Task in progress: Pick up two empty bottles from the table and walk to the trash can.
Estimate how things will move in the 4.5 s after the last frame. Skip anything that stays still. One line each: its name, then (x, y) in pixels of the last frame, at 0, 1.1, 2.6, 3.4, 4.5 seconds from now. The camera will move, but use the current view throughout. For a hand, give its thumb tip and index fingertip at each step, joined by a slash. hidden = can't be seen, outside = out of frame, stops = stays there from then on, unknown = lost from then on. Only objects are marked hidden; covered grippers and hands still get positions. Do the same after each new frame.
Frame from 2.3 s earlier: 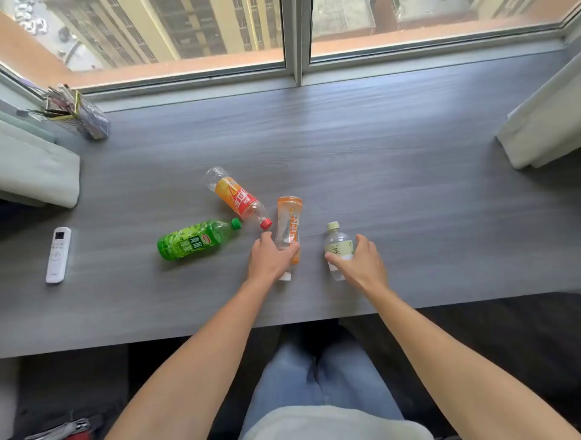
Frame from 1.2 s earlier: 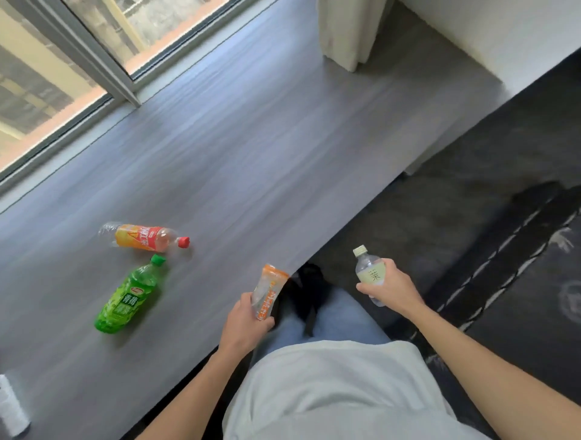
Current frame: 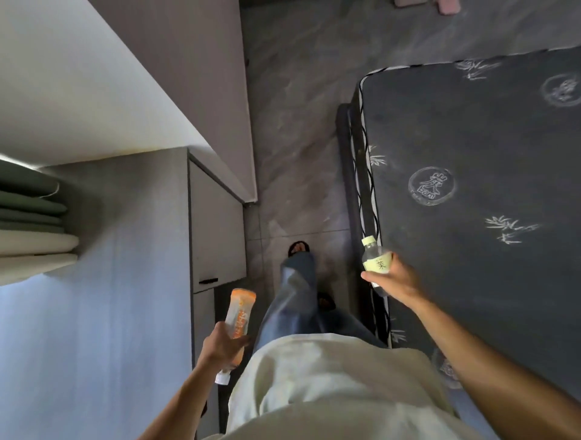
clear bottle with orange base and white cap: (235, 332) (257, 113) outside outside outside
small clear bottle with pale green label: (377, 264) (378, 75) outside outside outside
left hand: (252, 337)/(231, 331) (271, 116)/(250, 118) outside outside outside
right hand: (364, 276)/(378, 266) (365, 86)/(381, 88) outside outside outside

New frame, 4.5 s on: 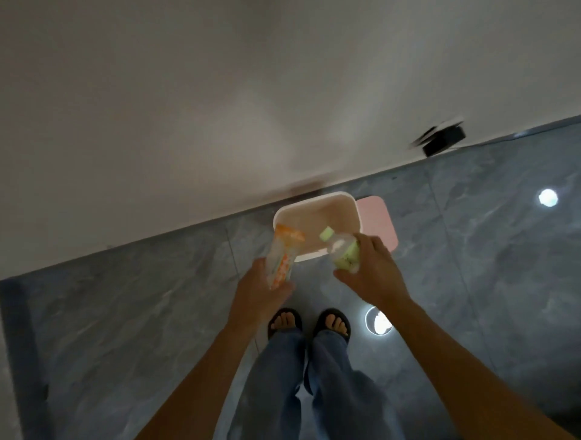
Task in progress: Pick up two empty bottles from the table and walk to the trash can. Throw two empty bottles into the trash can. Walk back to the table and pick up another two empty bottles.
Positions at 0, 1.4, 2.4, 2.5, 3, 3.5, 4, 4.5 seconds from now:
clear bottle with orange base and white cap: (280, 268) (325, 221) (312, 222) (312, 222) (312, 222) (312, 222) hidden hidden
small clear bottle with pale green label: (346, 253) hidden (327, 234) (327, 234) (327, 234) (327, 234) hidden hidden
left hand: (293, 282)/(277, 266) (325, 232)/(319, 212) (306, 271)/(307, 264) (296, 299)/(295, 297) outside outside outside outside
right hand: (335, 275)/(354, 239) (335, 250)/(333, 248) (353, 297)/(346, 288) (368, 328)/(359, 322) outside outside outside outside

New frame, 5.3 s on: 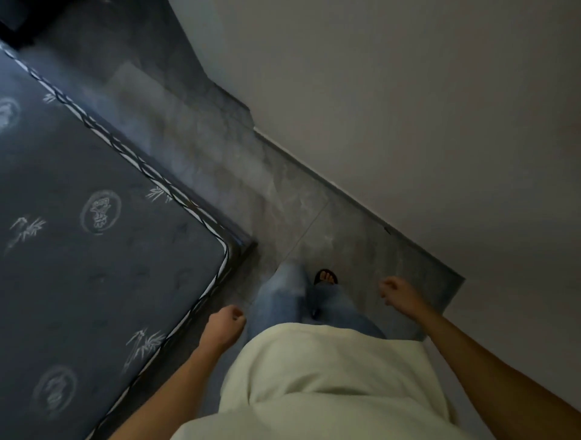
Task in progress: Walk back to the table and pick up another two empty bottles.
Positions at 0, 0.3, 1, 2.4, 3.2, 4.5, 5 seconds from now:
left hand: (240, 320)/(242, 322) (219, 316)/(221, 322) (169, 131)/(176, 135) (21, 8)/(29, 14) outside outside outside
right hand: (382, 287)/(380, 291) (323, 198)/(322, 203) (304, 126)/(303, 131) outside/(148, 3) outside outside outside

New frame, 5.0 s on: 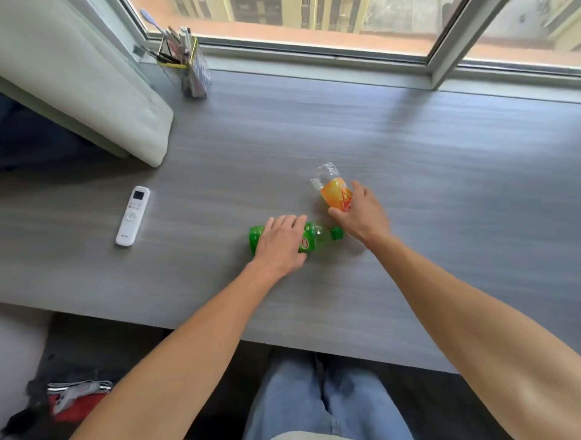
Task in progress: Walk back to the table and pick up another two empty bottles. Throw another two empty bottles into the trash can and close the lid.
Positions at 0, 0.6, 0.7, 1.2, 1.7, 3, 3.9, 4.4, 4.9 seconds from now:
green bottle with green cap: (293, 239) (280, 296) (282, 314) (330, 344) (473, 430) outside outside outside outside
bottle with red-orange label and red cap: (340, 198) (405, 296) (415, 327) outside outside outside outside outside outside
left hand: (304, 254)/(302, 217) (296, 310)/(278, 281) (299, 330)/(282, 301) (340, 367)/(336, 332) outside/(482, 424) outside outside outside outside
right hand: (331, 210)/(355, 185) (398, 308)/(409, 298) (410, 339)/(421, 327) outside outside outside outside unknown

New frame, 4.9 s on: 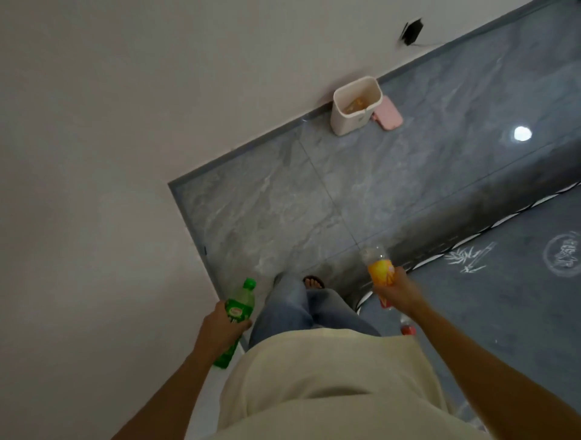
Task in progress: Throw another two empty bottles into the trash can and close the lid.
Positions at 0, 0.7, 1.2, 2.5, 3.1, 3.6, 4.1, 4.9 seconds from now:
green bottle with green cap: (234, 322) (277, 164) (342, 112) (373, 46) (347, 76) (350, 84) (354, 97) (350, 104)
bottle with red-orange label and red cap: (387, 285) (401, 239) (470, 189) (453, 44) (361, 89) (359, 109) stops
left hand: (251, 323)/(234, 311) (291, 169)/(279, 159) (357, 118)/(344, 112) (385, 42)/(363, 46) (356, 73)/(343, 74) (358, 85)/(346, 80) (361, 102)/(352, 91) (372, 94)/(369, 90)
right hand: (374, 291)/(384, 285) (386, 238)/(395, 240) (457, 184)/(472, 187) (450, 47)/(446, 43) (360, 96)/(353, 86) (356, 114)/(351, 107) (371, 105)/(369, 108) (382, 105)/(375, 100)

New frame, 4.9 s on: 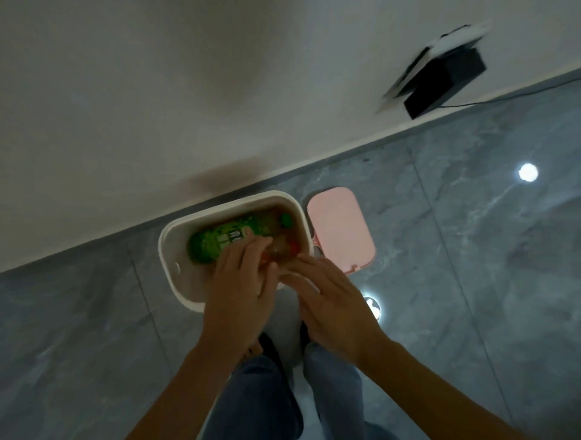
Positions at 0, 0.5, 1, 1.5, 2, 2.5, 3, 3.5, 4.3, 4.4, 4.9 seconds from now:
pink trash can lid: (341, 230) (341, 230) (343, 233) (430, 255) (237, 265) (228, 257) (234, 254) (231, 250) stops
left hand: (273, 264)/(268, 242) (345, 274)/(347, 257) (336, 285)/(342, 280) (401, 298)/(397, 290) (179, 333)/(173, 307) (184, 297)/(178, 284) (194, 291)/(173, 279) (194, 290)/(161, 275) (191, 291)/(163, 274) (191, 290)/(164, 274) (198, 290)/(169, 274)
right hand: (302, 296)/(283, 277) (373, 252)/(380, 243) (378, 245)/(377, 244) (490, 246)/(470, 237) (329, 252)/(327, 237) (294, 248)/(303, 237) (295, 246)/(306, 230) (282, 260)/(302, 232) (281, 266)/(303, 236) (282, 264)/(302, 234) (279, 265)/(303, 229)

